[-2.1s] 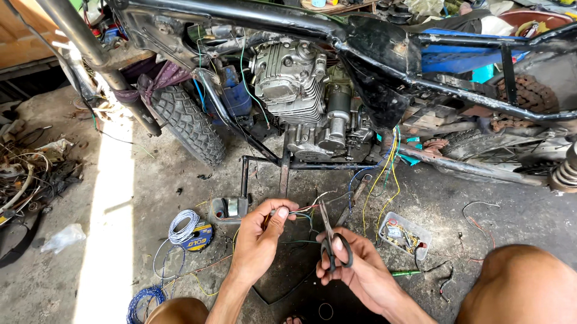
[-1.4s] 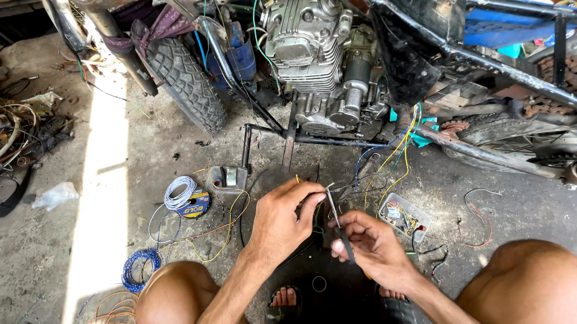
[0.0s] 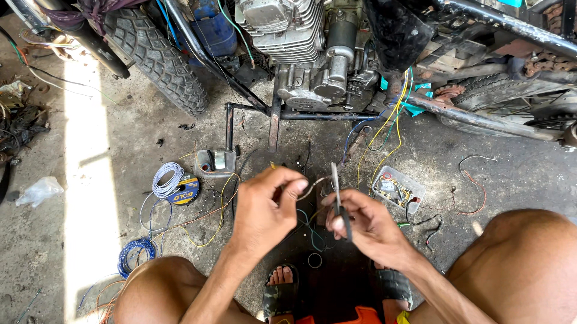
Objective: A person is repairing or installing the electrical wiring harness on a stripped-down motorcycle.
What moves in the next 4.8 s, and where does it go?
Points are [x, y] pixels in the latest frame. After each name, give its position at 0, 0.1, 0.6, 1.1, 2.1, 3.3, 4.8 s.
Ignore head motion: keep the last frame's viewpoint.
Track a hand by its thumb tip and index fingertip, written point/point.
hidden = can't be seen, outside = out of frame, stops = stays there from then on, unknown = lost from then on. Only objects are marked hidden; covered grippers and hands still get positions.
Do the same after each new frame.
black-handled scissors: [340, 202] [348, 204] [332, 279] [318, 232] [327, 234] [371, 199] [397, 179]
black cable with multicolored wire ends: [305, 192] [296, 185] [275, 179] [286, 194] [302, 192] [335, 192] [340, 201]
left hand: [301, 183]/[303, 187] [291, 175]/[292, 182] [272, 166]/[274, 173] [289, 178]/[292, 185] [293, 205]/[305, 206] [296, 176]/[286, 163] [338, 207]/[341, 204]
right hand: [332, 224]/[323, 209] [344, 218]/[331, 202] [341, 298]/[311, 284] [327, 239]/[299, 243] [321, 247]/[316, 237] [345, 208]/[358, 194] [369, 192]/[377, 178]

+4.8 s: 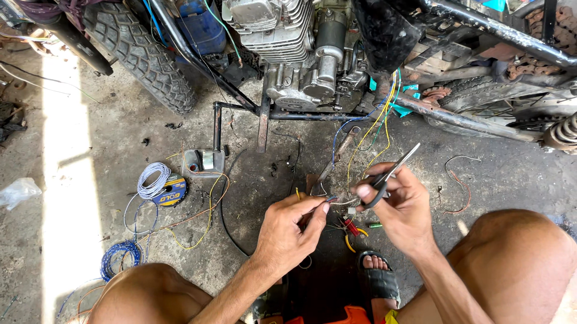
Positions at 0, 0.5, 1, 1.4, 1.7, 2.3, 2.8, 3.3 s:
black-handled scissors: [385, 178] [369, 202] [373, 194] [359, 215] [351, 226] [346, 227] stops
black cable with multicolored wire ends: [328, 201] [331, 203] [329, 207] [314, 195] [315, 199] [314, 202] [312, 202] [311, 197]
left hand: [326, 207]/[330, 204] [326, 208]/[329, 202] [328, 208]/[334, 215] [310, 200]/[320, 204] [314, 203]/[322, 212] [312, 206]/[319, 216] [311, 207]/[315, 221] [308, 203]/[316, 208]
right hand: [357, 192]/[366, 177] [340, 205]/[357, 197] [342, 203]/[357, 193] [359, 229]/[350, 209] [344, 241]/[348, 220] [349, 243]/[346, 224] [343, 245]/[342, 228] [338, 241]/[341, 221]

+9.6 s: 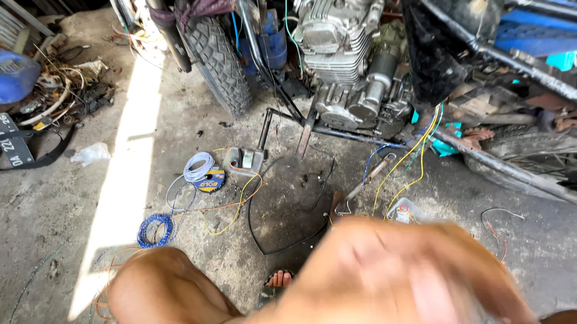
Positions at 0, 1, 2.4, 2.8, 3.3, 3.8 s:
right hand: [333, 234]/[341, 228] [346, 182]/[348, 182] [439, 123]/[384, 91] [388, 122]/[371, 119] [392, 123]/[378, 130] [367, 133]/[365, 123]

